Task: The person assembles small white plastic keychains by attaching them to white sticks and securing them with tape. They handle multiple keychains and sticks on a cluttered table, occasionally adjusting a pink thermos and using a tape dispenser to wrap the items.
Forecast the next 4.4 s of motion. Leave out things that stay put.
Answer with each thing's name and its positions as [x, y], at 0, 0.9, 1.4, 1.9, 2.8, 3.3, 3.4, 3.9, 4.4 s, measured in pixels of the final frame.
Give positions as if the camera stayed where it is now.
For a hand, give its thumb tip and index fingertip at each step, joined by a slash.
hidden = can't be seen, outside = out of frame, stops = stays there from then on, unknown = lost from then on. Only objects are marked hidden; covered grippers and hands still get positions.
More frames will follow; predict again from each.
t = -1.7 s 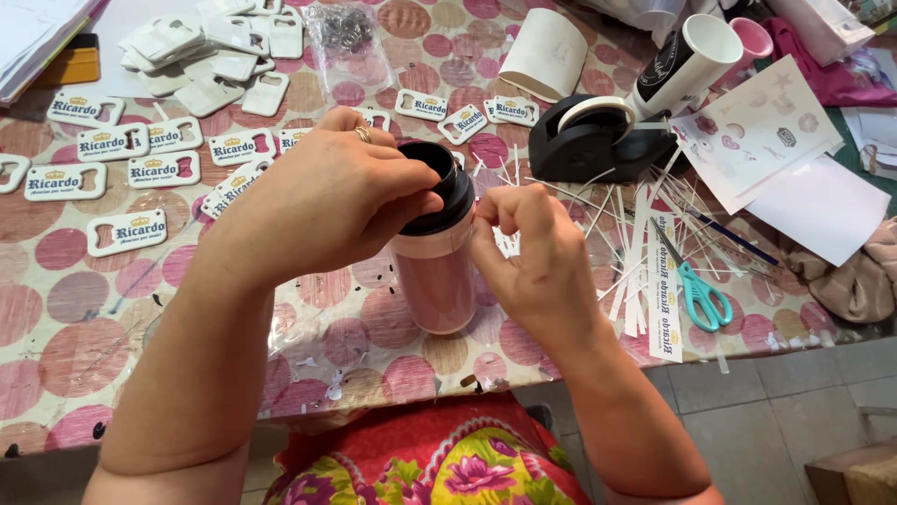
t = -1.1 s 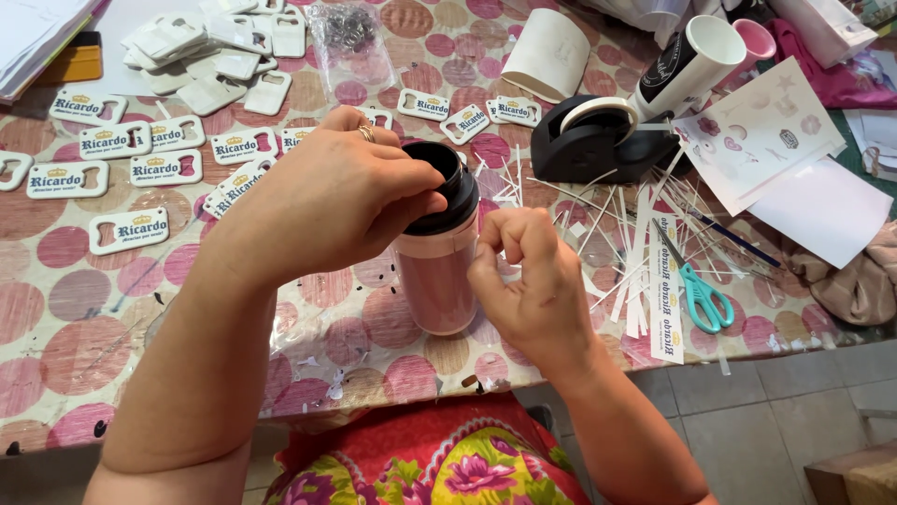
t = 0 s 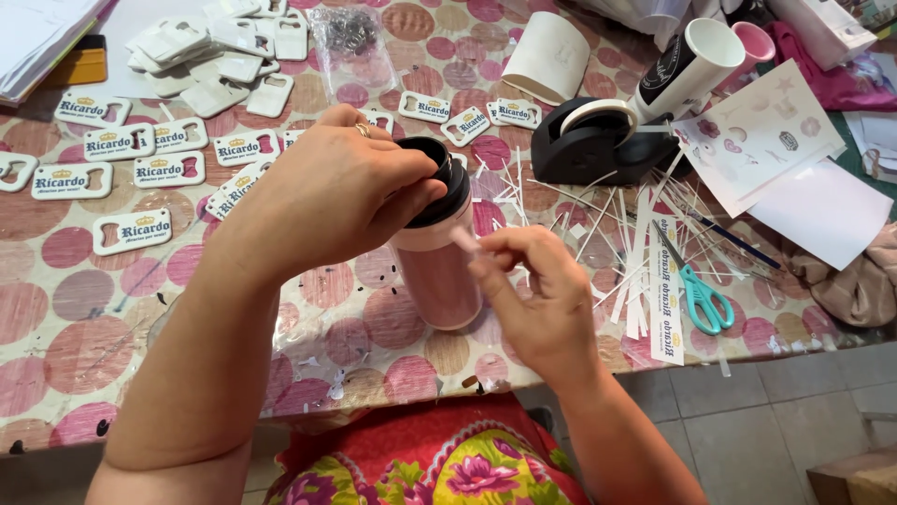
left hand: [440, 189]/[392, 208] [426, 181]/[417, 181] [432, 189]/[409, 199] [426, 182]/[409, 192] [424, 178]/[398, 188] [420, 174]/[394, 184] [422, 174]/[394, 183] [418, 175]/[398, 182] [416, 172]/[382, 184]
right hand: [478, 264]/[484, 247] [701, 334]/[733, 339] [451, 257]/[457, 221] [448, 265]/[468, 226] [448, 234]/[485, 195] [446, 234]/[452, 203] [436, 222]/[443, 201] [455, 217]/[453, 187] [440, 220]/[444, 176]

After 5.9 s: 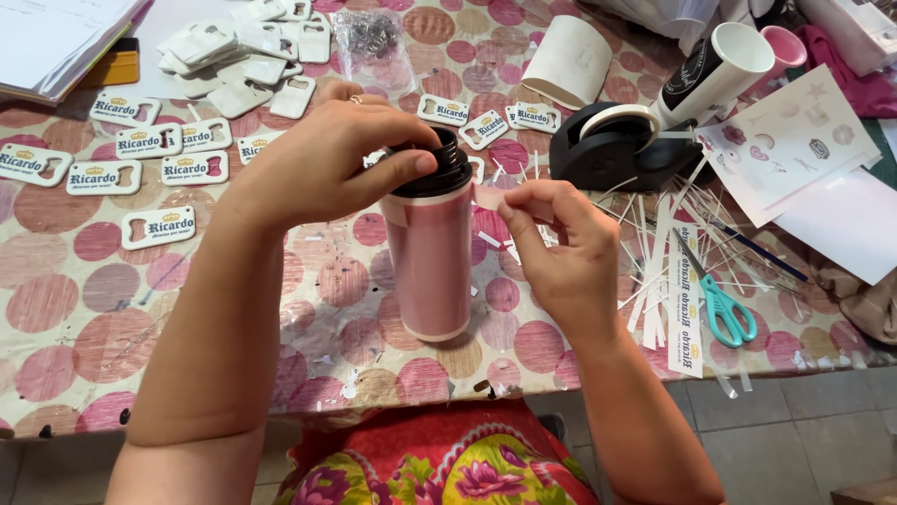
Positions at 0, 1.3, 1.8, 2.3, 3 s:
pink thermos with black neck: [430, 244] [400, 244] [382, 246] [358, 246] [335, 254]
left hand: [431, 161]/[435, 161] [389, 153]/[395, 156] [382, 157]/[377, 153] [372, 156]/[353, 159] [356, 183]/[311, 174]
right hand: [505, 207]/[509, 201] [530, 215]/[537, 209] [550, 215]/[560, 211] [582, 216]/[596, 212] [599, 208]/[613, 207]

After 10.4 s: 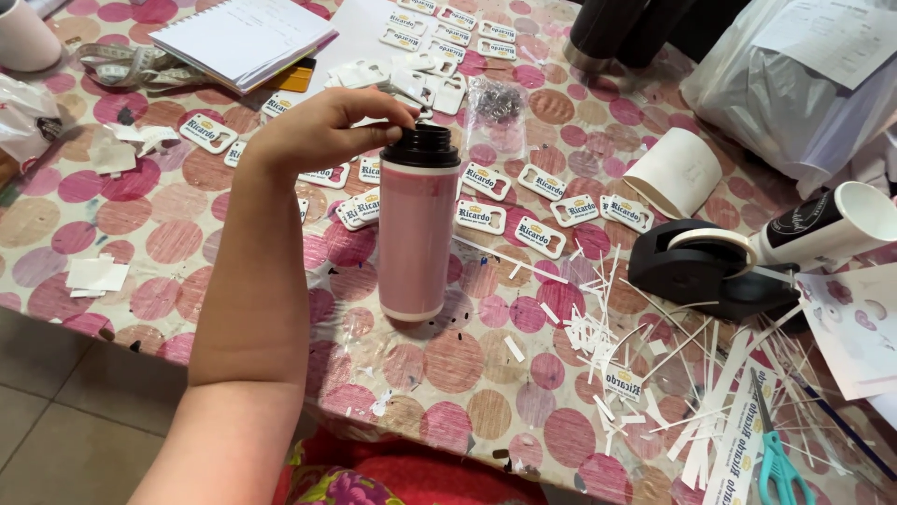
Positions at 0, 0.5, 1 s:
pink thermos with black neck: [416, 227] [415, 231] [432, 249]
left hand: [395, 135]/[411, 132] [396, 139]/[413, 134] [445, 170]/[438, 165]

